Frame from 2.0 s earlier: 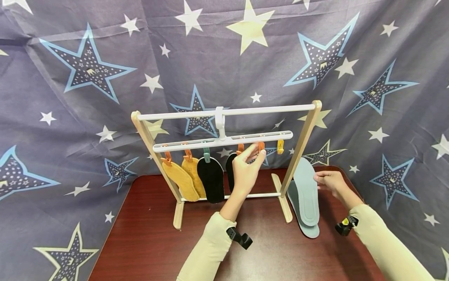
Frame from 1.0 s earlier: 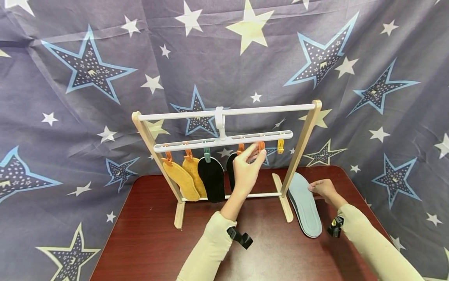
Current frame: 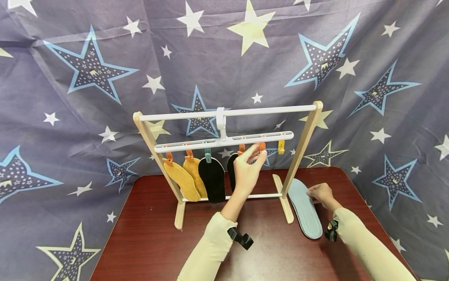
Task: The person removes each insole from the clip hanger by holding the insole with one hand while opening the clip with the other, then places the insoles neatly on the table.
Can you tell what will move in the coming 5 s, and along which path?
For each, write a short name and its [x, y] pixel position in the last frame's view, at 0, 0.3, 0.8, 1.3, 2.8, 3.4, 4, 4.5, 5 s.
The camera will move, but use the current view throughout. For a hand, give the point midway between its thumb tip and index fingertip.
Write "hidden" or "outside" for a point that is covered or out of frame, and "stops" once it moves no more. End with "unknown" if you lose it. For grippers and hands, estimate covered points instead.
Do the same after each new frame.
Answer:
left hand: [255, 148] [256, 148] [256, 147] [257, 146] [256, 147] [257, 146] [258, 147] [257, 147] [234, 152]
right hand: [301, 192] [301, 193] [301, 194] [302, 196] [304, 196] [302, 191] [302, 162] [302, 151] [276, 166]

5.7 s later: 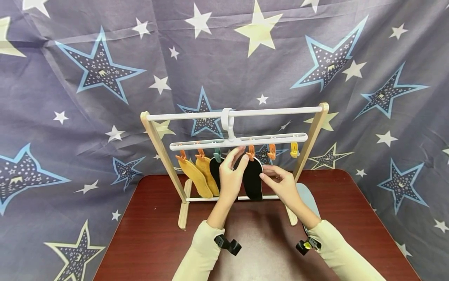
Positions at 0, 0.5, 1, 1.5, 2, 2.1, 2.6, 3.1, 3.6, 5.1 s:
black insole: [253, 179] [251, 180] [251, 183] [250, 183] [250, 185] stops

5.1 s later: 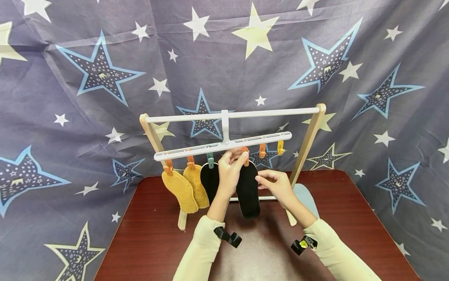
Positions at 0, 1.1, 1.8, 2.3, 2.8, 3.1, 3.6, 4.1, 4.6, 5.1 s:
black insole: [248, 189] [248, 190] [248, 190] [248, 190] [249, 190] [249, 190] [253, 190] [255, 190] [258, 188] [263, 184]
right hand: [249, 176] [249, 176] [250, 177] [251, 177] [252, 177] [252, 177] [256, 177] [259, 177] [262, 175] [268, 172]

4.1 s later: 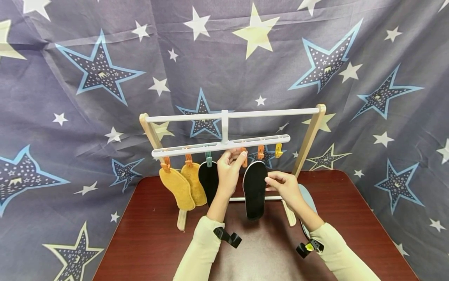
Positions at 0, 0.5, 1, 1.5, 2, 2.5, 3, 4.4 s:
black insole: [255, 190] [258, 188] [263, 184] [274, 174] [294, 162] [315, 158] [319, 168] [309, 197]
right hand: [259, 177] [262, 175] [268, 172] [280, 163] [302, 152] [324, 149] [327, 158] [306, 180]

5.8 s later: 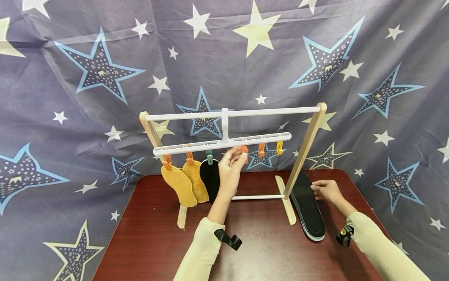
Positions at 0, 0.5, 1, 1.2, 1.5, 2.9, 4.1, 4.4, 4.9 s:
black insole: [307, 204] [307, 206] [308, 208] [309, 208] [309, 209] [307, 213] stops
right hand: [304, 186] [304, 189] [304, 191] [304, 191] [303, 192] [303, 195] stops

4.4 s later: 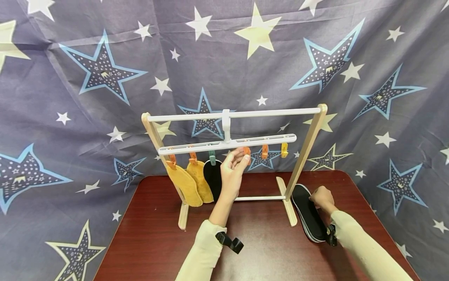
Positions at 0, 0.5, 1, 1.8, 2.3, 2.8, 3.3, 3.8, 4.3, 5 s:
black insole: [309, 213] [309, 213] [308, 214] [307, 215] [305, 215] [299, 208] stops
black insole: [213, 180] [213, 180] [213, 180] [213, 180] [213, 180] [213, 180] [213, 180] [213, 180] [213, 180] [225, 186]
white clip hanger: [227, 144] [228, 144] [230, 143] [233, 143] [234, 142] [236, 143] [237, 143] [237, 143] [237, 143] [240, 144]
left hand: [241, 152] [241, 152] [243, 153] [243, 152] [243, 153] [243, 154] [226, 157] [208, 157] [212, 152] [214, 152]
right hand: [305, 199] [305, 200] [305, 200] [305, 199] [303, 196] [299, 190] [283, 182] [258, 178] [243, 177] [233, 177]

